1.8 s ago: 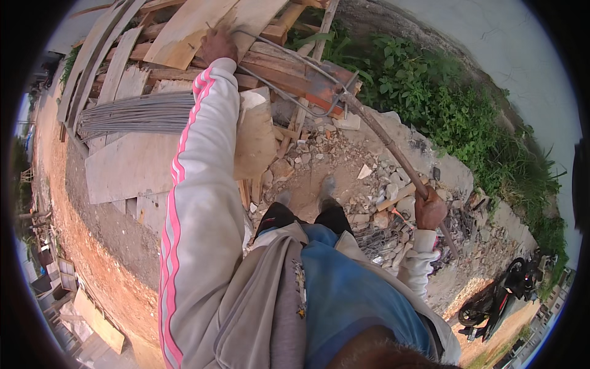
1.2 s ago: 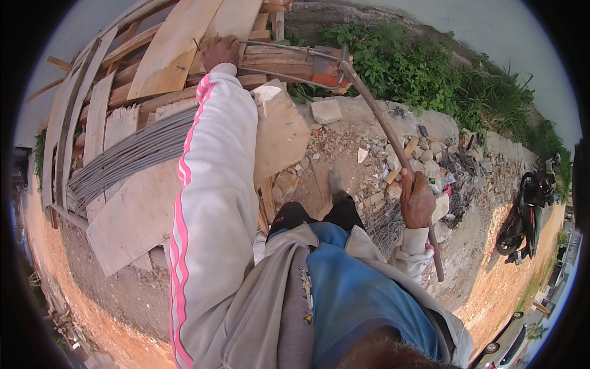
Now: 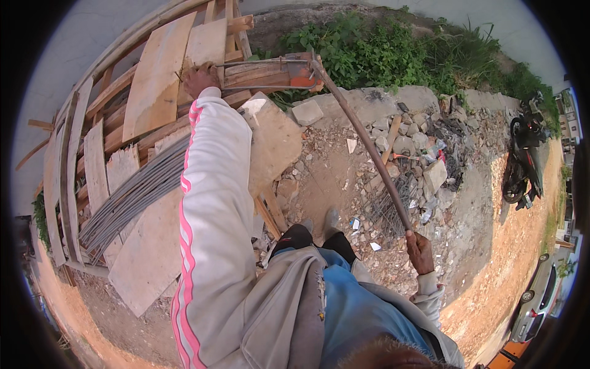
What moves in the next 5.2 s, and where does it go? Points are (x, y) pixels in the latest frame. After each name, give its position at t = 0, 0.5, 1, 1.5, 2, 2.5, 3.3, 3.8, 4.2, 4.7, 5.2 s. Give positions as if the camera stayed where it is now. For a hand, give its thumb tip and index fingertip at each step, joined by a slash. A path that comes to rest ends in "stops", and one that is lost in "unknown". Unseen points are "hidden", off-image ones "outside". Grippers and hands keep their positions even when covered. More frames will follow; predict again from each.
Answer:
long rusty rebar bending lever: (372, 149) (373, 151) (328, 167) (348, 173) (456, 118) (509, 134) (459, 25) (414, 15) (403, 26) (409, 25) (360, 52)
thin steel rebar rod: (275, 74) (273, 74) (270, 73) (268, 69) (270, 72) (265, 67) (301, 39) (312, 112) (292, 118) stops
left hand: (215, 68)/(209, 64) (215, 68)/(210, 63) (214, 67)/(209, 62) (212, 67)/(209, 60) (218, 72)/(214, 68) (220, 63)/(214, 61) (266, 34)/(253, 32) (347, 162)/(336, 154) (312, 173)/(300, 164) stops
right hand: (410, 234)/(410, 249) (415, 243)/(413, 259) (332, 269)/(331, 284) (357, 272)/(362, 277) (391, 263)/(393, 266) (429, 234)/(430, 237) (426, 107)/(425, 111) (408, 93)/(407, 99) (407, 101)/(408, 107) (416, 93)/(418, 97) (406, 96)/(411, 100)

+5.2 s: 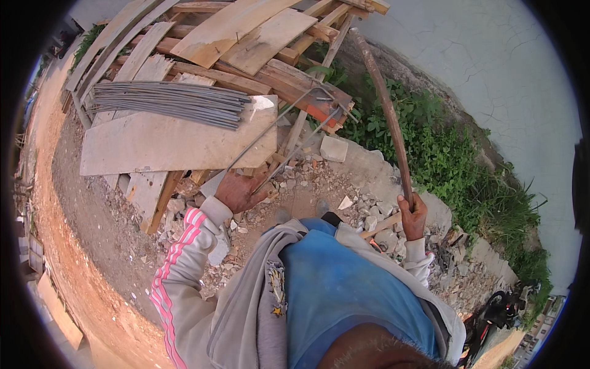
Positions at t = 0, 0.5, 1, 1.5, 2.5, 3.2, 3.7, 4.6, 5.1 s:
long rusty rebar bending lever: (395, 129) (395, 131) (395, 119) (393, 115) (387, 175) (359, 197) (359, 219) (324, 230) (278, 225)
left hand: (265, 193)/(262, 178) (260, 193)/(249, 185) (257, 193)/(245, 187) (257, 194)/(245, 187) (258, 193)/(250, 187) (270, 194)/(262, 189) (268, 192)/(257, 186) (272, 193)/(265, 188) (272, 195)/(264, 187)
right hand: (401, 198)/(405, 205) (437, 165)/(442, 167) (435, 129)/(439, 129) (435, 118)/(439, 117) (402, 222)/(409, 229) (354, 264)/(357, 267) (361, 310)/(353, 320) (306, 319)/(297, 326) (239, 298)/(232, 299)

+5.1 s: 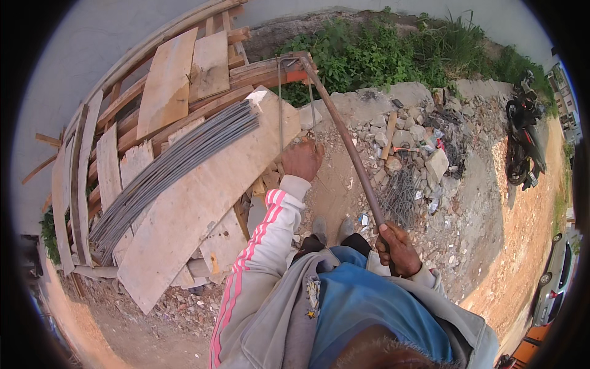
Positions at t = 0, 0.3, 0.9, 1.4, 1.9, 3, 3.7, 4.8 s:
long rusty rebar bending lever: (350, 146) (367, 150) (399, 164) (396, 272) hidden hidden (360, 105) (319, 13)
thin steel rebar rod: (296, 106) (293, 106) (344, 97) (420, 197) hidden hidden hidden hidden
thin steel rebar rod: hidden hidden hidden hidden hidden hidden (201, 178) (274, 71)
left hand: (321, 146)/(309, 150) (312, 145)/(300, 148) (333, 88)/(340, 108) (417, 169)/(415, 179) (412, 237)/(410, 229) (217, 150)/(217, 165) (210, 167)/(213, 181) (301, 60)/(293, 65)
right hand: (382, 224)/(377, 235) (396, 213)/(396, 223) (411, 230)/(411, 232) (390, 290)/(391, 295) (395, 263)/(397, 267) (395, 162)/(401, 163) (371, 118)/(377, 117) (339, 36)/(333, 41)

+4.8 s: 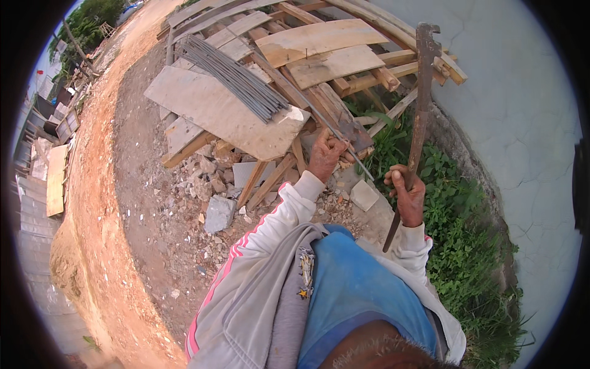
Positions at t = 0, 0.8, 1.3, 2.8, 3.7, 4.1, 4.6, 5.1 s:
long rusty rebar bending lever: (419, 137) (405, 175) (423, 235) (429, 204) (416, 175) (420, 187) (427, 227) (405, 241)
thin steel rebar rod: (318, 118) (352, 134) (357, 143) (362, 164) (357, 150) (358, 151) (362, 151) (333, 146)
left hand: (346, 141)/(342, 137) (378, 181)/(379, 182) (365, 164)/(374, 164) (367, 192)/(375, 198) (367, 192)/(374, 197) (368, 195)/(374, 199) (329, 260)/(329, 270) (258, 240)/(264, 248)
right hand: (396, 172)/(392, 170) (391, 227)/(391, 231) (408, 281)/(409, 284) (430, 252)/(435, 254) (437, 188)/(442, 187) (458, 210)/(464, 211) (442, 272)/(447, 275) (395, 303)/(398, 311)

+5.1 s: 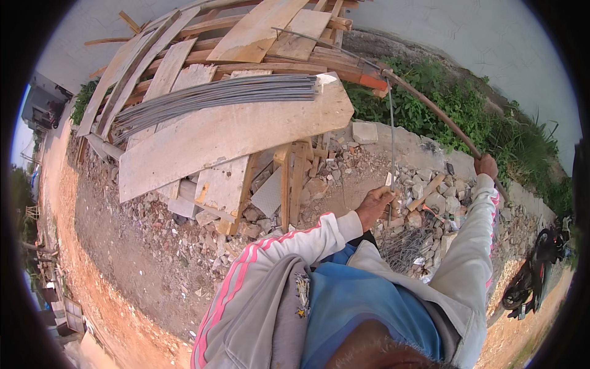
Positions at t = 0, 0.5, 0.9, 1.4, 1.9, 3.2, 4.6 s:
long rusty rebar bending lever: (445, 118) (445, 134) (447, 150) (426, 165) (421, 164) (484, 113) (406, 69)
thin steel rebar rod: (387, 76) (389, 80) (386, 76) (382, 77) (383, 73) (446, 52) (372, 65)
left hand: (392, 193)/(398, 195) (355, 185)/(361, 187) (337, 177)/(342, 180) (297, 144)/(296, 153) (300, 148)/(303, 153) (288, 156)/(284, 161) (328, 159)/(323, 156)
right hand: (478, 156)/(483, 160) (475, 183)/(480, 188) (478, 210)/(482, 223) (439, 242)/(441, 259) (429, 245)/(434, 259) (463, 155)/(462, 152) (436, 113)/(438, 118)

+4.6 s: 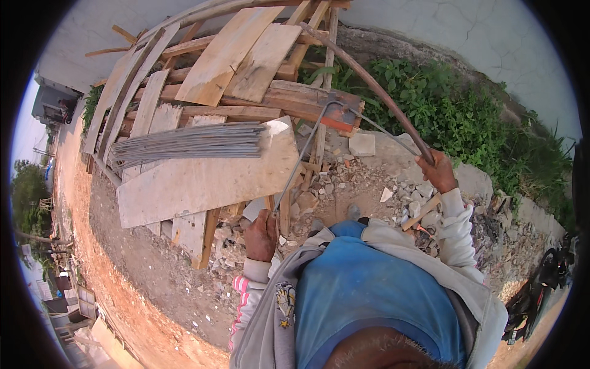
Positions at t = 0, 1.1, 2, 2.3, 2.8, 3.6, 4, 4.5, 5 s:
long rusty rebar bending lever: (385, 98) (384, 99) (390, 99) (394, 102) (403, 106) (397, 104) (417, 90) (423, 114) (417, 102)
left hand: (274, 218)/(270, 215) (275, 194)/(265, 185) (288, 168)/(279, 158) (271, 208)/(263, 209) (260, 203)/(253, 205) (300, 138)/(289, 129) (310, 119)/(307, 113) stops
right hand: (417, 157)/(421, 161) (415, 155)/(420, 158) (413, 155)/(415, 160) (414, 160)/(420, 165) (420, 162)/(425, 166) (410, 154)/(414, 158) (443, 154)/(447, 158) (468, 146)/(479, 151) (466, 96)/(468, 95)

